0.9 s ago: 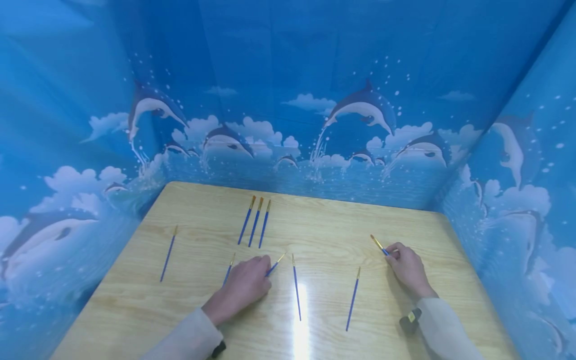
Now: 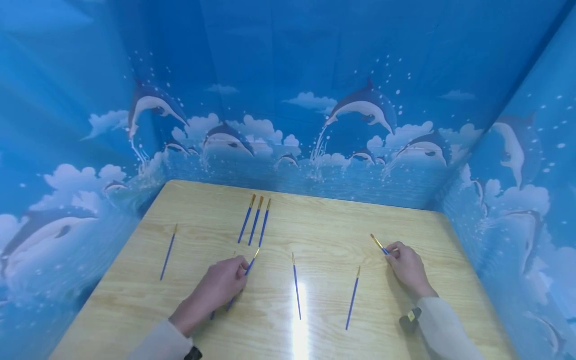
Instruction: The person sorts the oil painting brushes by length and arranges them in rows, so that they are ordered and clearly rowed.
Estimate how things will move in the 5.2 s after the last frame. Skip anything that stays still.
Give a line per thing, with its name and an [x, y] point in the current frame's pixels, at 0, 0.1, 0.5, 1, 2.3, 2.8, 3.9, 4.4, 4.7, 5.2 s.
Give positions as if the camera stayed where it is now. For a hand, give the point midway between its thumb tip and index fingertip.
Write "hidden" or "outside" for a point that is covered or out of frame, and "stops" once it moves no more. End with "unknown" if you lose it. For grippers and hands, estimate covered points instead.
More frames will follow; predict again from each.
thin blue paintbrush: [246, 274] [243, 275] [225, 278] [213, 282] stops
left hand: [245, 275] [242, 275] [228, 269] [218, 271] [215, 272] [194, 257] [166, 242] [167, 241] [168, 242] [172, 246]

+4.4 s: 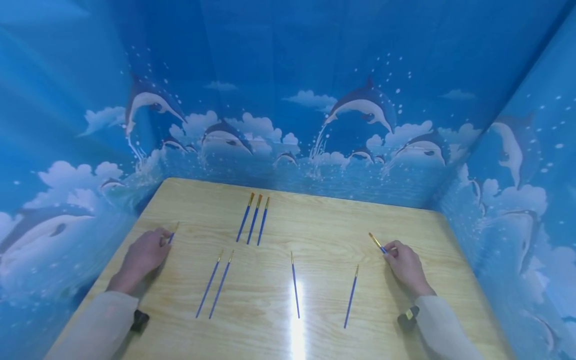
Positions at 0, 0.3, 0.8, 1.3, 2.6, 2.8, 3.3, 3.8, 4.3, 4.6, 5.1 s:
thin blue paintbrush: [167, 247] [166, 246] [171, 244] [173, 245] [190, 255] [197, 258] [218, 270] [230, 283] stops
left hand: [164, 239] [166, 240] [169, 244] [169, 246] [196, 245] [203, 248] [224, 261] [235, 277] stops

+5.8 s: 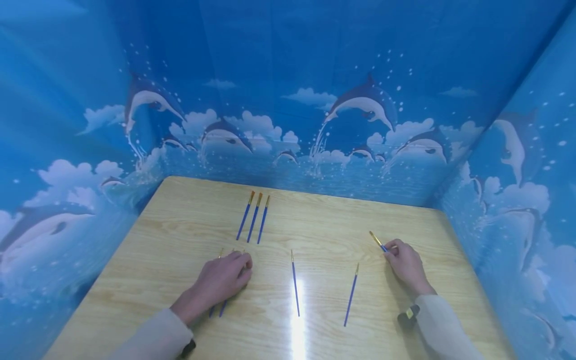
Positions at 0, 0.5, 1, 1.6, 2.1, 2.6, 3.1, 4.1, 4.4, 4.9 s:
thin blue paintbrush: [295, 283] [295, 283] [295, 283] [295, 283] [295, 283] [293, 280] [296, 282] [296, 280] [292, 276] [268, 271]
left hand: [248, 273] [265, 272] [278, 271] [293, 273] [297, 283] [297, 281] [297, 281] [290, 281] [290, 278] [275, 271]

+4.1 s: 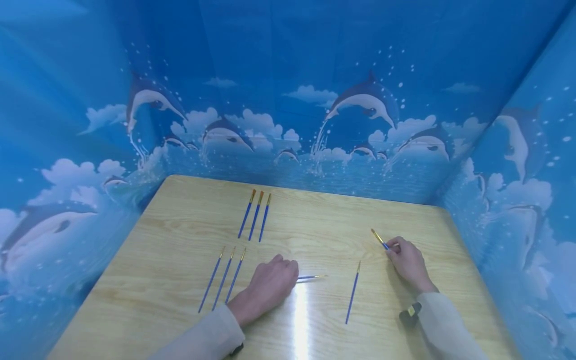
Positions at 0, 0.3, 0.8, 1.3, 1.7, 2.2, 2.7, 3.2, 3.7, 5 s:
thin blue paintbrush: [298, 278] [293, 274] [269, 269] [260, 274] [252, 278] [246, 280] stops
left hand: [291, 279] [292, 276] [276, 269] [263, 273] [256, 278] [249, 282] [248, 283] [248, 283] [247, 278] [218, 269]

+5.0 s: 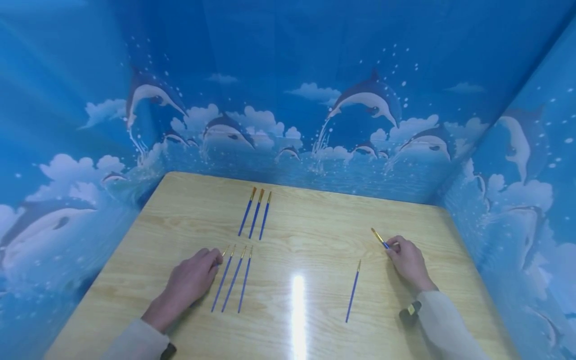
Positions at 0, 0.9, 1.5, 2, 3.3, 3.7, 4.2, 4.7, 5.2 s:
wide-tipped blue paintbrush: [388, 248] [377, 242] [353, 226] [334, 227] [291, 221] [283, 219] [278, 218] [275, 216] [273, 216]
right hand: [388, 248] [377, 241] [353, 223] [329, 220] [287, 217] [279, 215] [274, 216] [270, 214] [269, 214]

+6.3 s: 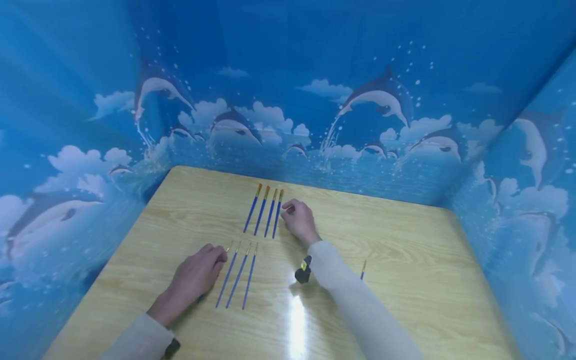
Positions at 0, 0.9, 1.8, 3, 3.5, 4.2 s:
thin blue paintbrush: [362, 278] [362, 278] [362, 278] [358, 292] [358, 292] [361, 285]
right hand: [281, 211] [304, 226] [336, 246] [357, 275] [355, 282] [355, 281]

